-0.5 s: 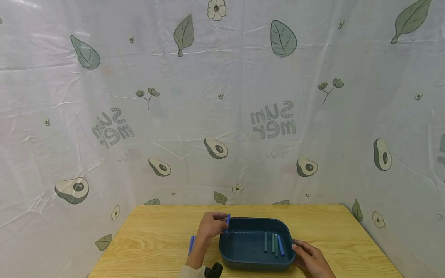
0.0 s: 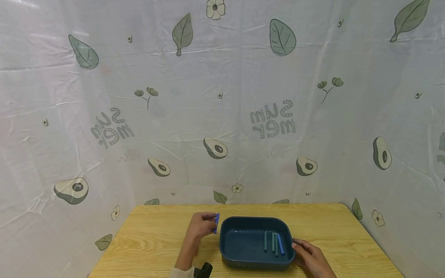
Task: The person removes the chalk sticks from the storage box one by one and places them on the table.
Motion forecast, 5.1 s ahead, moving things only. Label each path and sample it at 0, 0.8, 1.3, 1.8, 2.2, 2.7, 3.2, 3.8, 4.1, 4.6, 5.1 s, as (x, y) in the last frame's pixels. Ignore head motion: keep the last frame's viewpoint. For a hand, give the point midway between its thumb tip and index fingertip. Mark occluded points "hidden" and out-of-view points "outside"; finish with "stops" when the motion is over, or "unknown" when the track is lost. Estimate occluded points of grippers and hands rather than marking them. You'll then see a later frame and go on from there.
blue chalk stick: (216, 223) (200, 226) (193, 232) (189, 237) (188, 240) (189, 243) stops
left hand: (220, 220) (203, 224) (196, 229) (192, 234) (190, 239) (191, 241) (191, 241) (192, 238) (197, 233) (211, 225) (224, 220)

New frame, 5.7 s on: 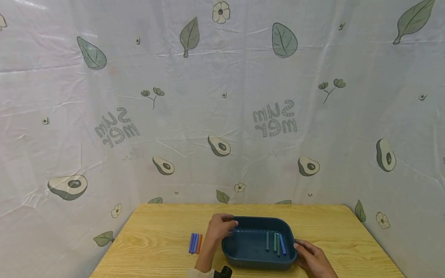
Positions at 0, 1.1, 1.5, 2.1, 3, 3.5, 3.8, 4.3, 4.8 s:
green chalk stick: (268, 241) (268, 241) (268, 241) (268, 242) (268, 241) (266, 236) (261, 233) (245, 223) (224, 217)
left hand: (240, 220) (265, 229) (269, 233) (273, 236) (273, 239) (270, 233) (266, 229) (250, 220) (228, 215)

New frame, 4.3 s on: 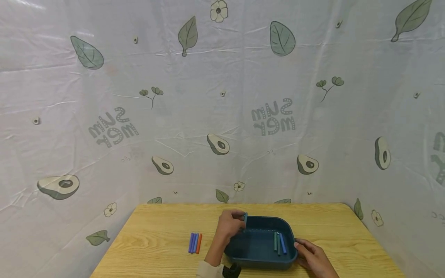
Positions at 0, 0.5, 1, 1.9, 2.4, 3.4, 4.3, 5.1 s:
green chalk stick: (245, 222) (224, 217) (208, 220) (189, 227) (187, 233) (188, 238) stops
left hand: (250, 219) (228, 214) (211, 217) (193, 224) (189, 230) (190, 236) (192, 235) (209, 226)

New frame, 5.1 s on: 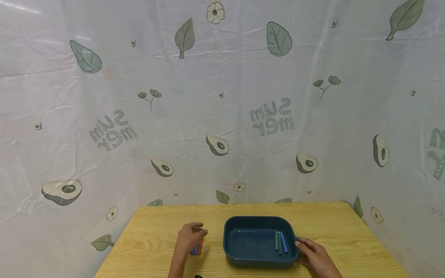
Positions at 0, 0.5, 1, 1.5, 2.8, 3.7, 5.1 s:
left hand: (210, 227) (231, 220) (247, 219) (260, 222) (280, 234) (282, 239) (275, 234)

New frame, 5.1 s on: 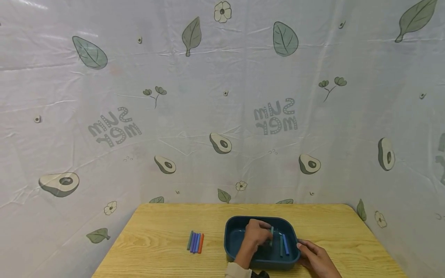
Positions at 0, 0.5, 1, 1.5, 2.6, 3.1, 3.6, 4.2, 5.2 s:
green chalk stick: (272, 236) (262, 229) (242, 220) (220, 220) (195, 228) (189, 236) (187, 238) stops
left hand: (277, 232) (267, 225) (246, 217) (224, 216) (197, 225) (191, 233) (190, 236) (190, 236) (199, 228)

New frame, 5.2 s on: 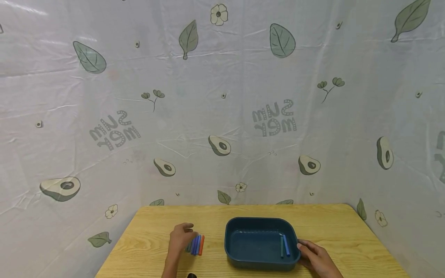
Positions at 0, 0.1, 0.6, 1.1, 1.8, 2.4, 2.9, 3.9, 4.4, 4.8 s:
left hand: (199, 229) (202, 229) (220, 225) (235, 223) (255, 223) (272, 229) (279, 237) unknown

